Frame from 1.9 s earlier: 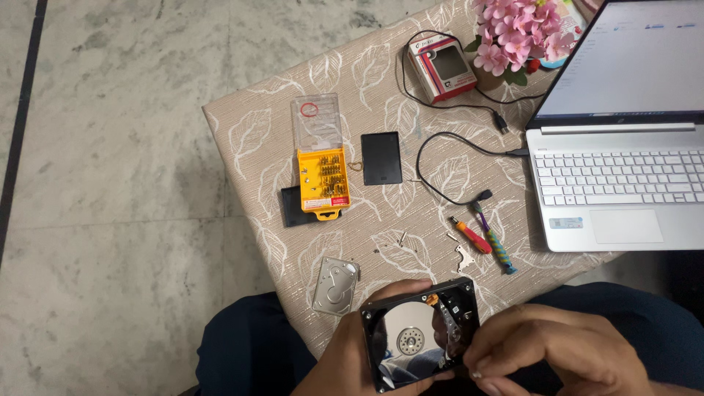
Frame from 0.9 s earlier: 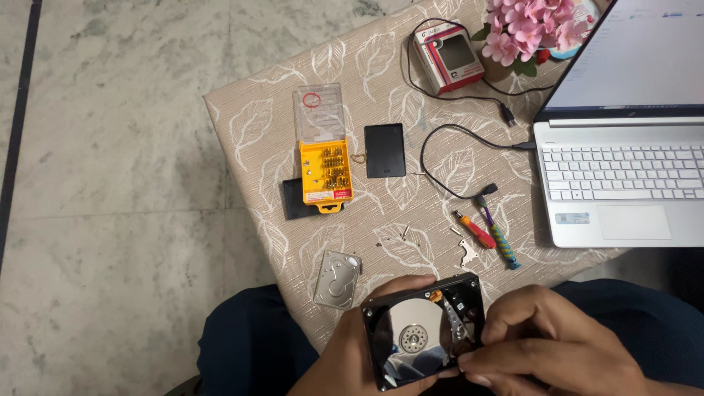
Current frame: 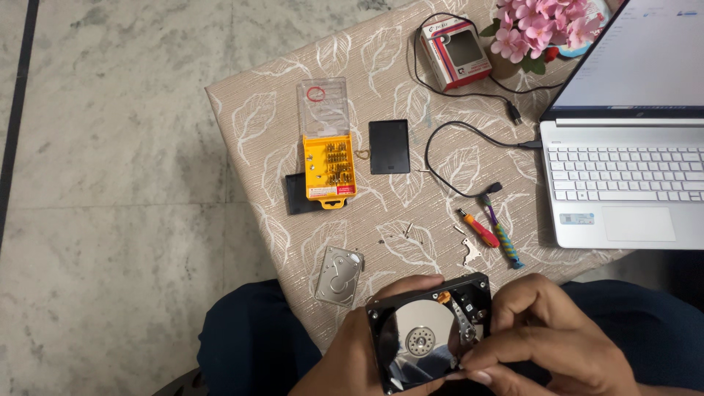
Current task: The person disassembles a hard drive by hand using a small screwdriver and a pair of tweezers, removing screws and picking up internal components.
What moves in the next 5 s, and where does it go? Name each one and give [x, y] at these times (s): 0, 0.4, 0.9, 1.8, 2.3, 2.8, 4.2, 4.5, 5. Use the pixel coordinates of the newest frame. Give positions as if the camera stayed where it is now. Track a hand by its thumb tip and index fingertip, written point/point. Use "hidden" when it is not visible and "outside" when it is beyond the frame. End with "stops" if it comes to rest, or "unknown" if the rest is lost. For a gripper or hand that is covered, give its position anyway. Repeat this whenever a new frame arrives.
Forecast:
open hard drive: [428, 333] [428, 333] [426, 329] [428, 339] [432, 346] [435, 350] [422, 313] stops
small white plastic piece: hidden hidden hidden [464, 370] [468, 374] [468, 376] [444, 353] stops
left hand: [444, 376]/[434, 285] [445, 377]/[433, 284] [447, 379]/[430, 281] [443, 379]/[428, 291] [433, 381]/[419, 295] [436, 390]/[425, 295] [432, 346]/[423, 288] [428, 356]/[424, 295] [433, 358]/[433, 308]
right hand: [480, 382]/[474, 364] [476, 382]/[472, 364] [476, 381]/[472, 362] [477, 365]/[465, 292] [475, 369]/[464, 302] [474, 375]/[467, 309] [473, 361]/[451, 299] [474, 370]/[453, 306] [473, 364]/[449, 305]

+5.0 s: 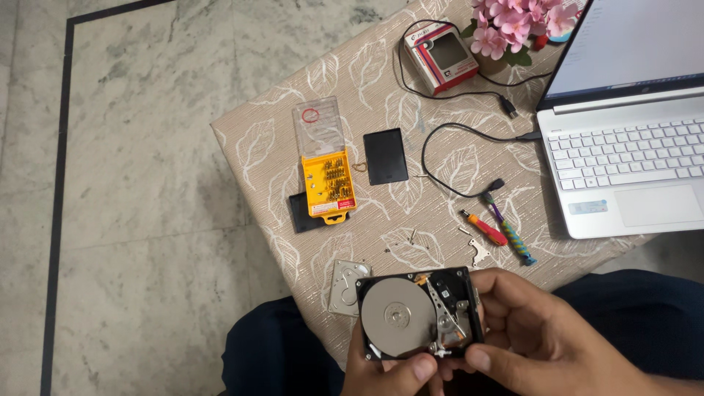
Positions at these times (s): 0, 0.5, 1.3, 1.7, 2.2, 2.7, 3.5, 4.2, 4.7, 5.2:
open hard drive: [419, 314] [417, 321] [426, 340] [429, 345] [432, 344] [428, 340] [427, 342] [420, 339] stops
small white plastic piece: [442, 352] [443, 358] hidden hidden [466, 372] [461, 358] [468, 357] [474, 356] hidden hidden
left hand: [430, 356]/[434, 306] [427, 369]/[413, 276] [405, 289]/[444, 287] [411, 306]/[444, 290] [435, 347]/[432, 292] [461, 376]/[406, 290] [461, 373]/[401, 295] stops
right hand: [470, 360]/[446, 303] [474, 362]/[444, 310] [467, 378]/[439, 308] [466, 382]/[440, 308] [468, 375]/[443, 307] [485, 369]/[477, 351] [492, 366]/[485, 346] [485, 369]/[467, 348] [485, 368]/[470, 348] [478, 365]/[475, 350]

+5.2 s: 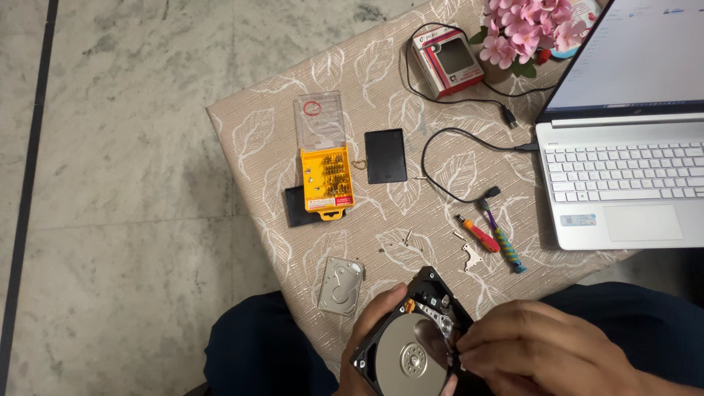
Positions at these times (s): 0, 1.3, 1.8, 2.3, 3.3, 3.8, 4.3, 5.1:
open hard drive: [415, 341] [415, 344] [415, 345] [417, 346] [424, 349] stops
left hand: [450, 374]/[396, 292] [451, 382]/[399, 295] [451, 383]/[397, 297] [450, 381]/[400, 297] [450, 380]/[414, 302] [449, 374]/[416, 302] [454, 378]/[407, 301] [448, 390]/[411, 299]
right hand: [477, 369]/[476, 354] [484, 368]/[472, 353] [481, 378]/[468, 356] [466, 386]/[474, 359] outside/[471, 361] outside/[474, 359] outside/[477, 359] outside/[473, 363]

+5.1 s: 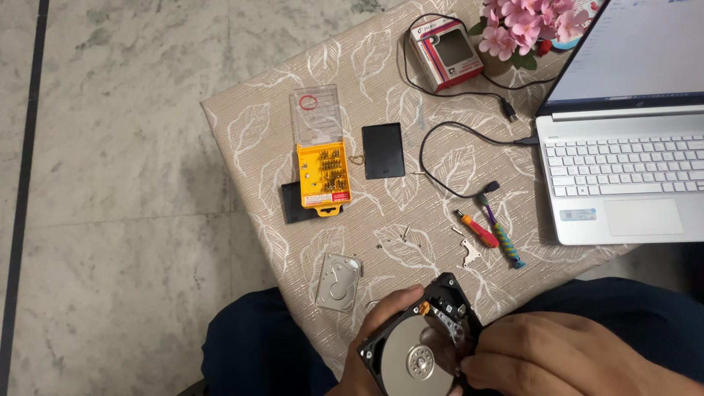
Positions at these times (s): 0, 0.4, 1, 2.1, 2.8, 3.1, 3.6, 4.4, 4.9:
open hard drive: [424, 344] [420, 343] [424, 351] [420, 345] [411, 329] [417, 323] [419, 325] [414, 327] [411, 329]
left hand: [448, 385]/[411, 295] [432, 362]/[408, 291] [424, 363]/[414, 301] [445, 389]/[416, 289] [423, 366]/[412, 272] [420, 359]/[429, 298] [418, 363]/[447, 317] [419, 361]/[419, 309] [414, 368]/[406, 309]
right hand: [495, 395]/[473, 360] outside/[488, 371] [479, 389]/[489, 376] [474, 384]/[481, 361] [470, 380]/[450, 277] [469, 377]/[456, 273] [463, 384]/[448, 278] [459, 380]/[447, 278] [458, 384]/[444, 283]

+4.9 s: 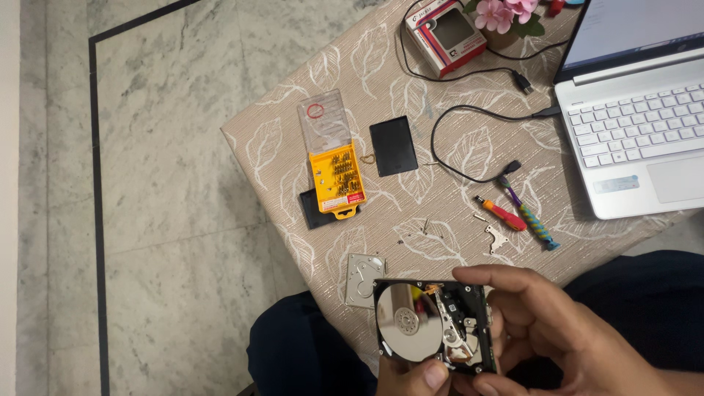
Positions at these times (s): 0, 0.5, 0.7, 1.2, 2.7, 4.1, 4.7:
open hard drive: [433, 326] [439, 338] [438, 346] [429, 333] [433, 339] [371, 286] [421, 347]
small white plastic piece: [449, 366] [459, 381] [462, 388] hidden hidden hidden hidden
left hand: [439, 364]/[431, 304] [443, 376]/[433, 315] [444, 363]/[437, 307] [473, 382]/[412, 291] [473, 395]/[420, 290] [420, 325]/[355, 246] outside/[409, 294]
right hand: [480, 382]/[463, 278] [488, 395]/[477, 289] [498, 395]/[482, 291] [503, 360]/[481, 290] [497, 394]/[479, 364] [460, 301]/[468, 295] outside/[532, 394]

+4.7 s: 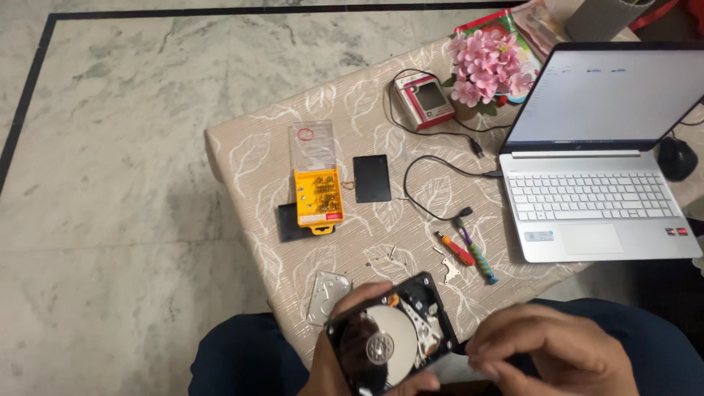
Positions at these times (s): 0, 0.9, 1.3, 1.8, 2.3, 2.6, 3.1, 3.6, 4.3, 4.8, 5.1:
open hard drive: [392, 335] [406, 353] [410, 354] [412, 353] [416, 352] [415, 353] [415, 357] [418, 353] [423, 345] [435, 348] [437, 348]
left hand: [434, 377]/[382, 290] [394, 349]/[397, 309] [400, 350]/[400, 311] [408, 362]/[403, 310] [407, 366]/[404, 311] [408, 361]/[402, 312] [416, 366]/[403, 312] [425, 378]/[404, 311] [438, 370]/[410, 299] [428, 357]/[420, 304] [433, 363]/[420, 305]
right hand: [484, 368]/[486, 359] [490, 371]/[496, 362] [493, 369]/[504, 365] [492, 382]/[492, 368] [498, 369]/[503, 361] [484, 361]/[499, 346] [492, 369]/[494, 351] [489, 378]/[492, 368] [485, 385]/[468, 360] [486, 389]/[470, 362] [462, 381]/[472, 358]

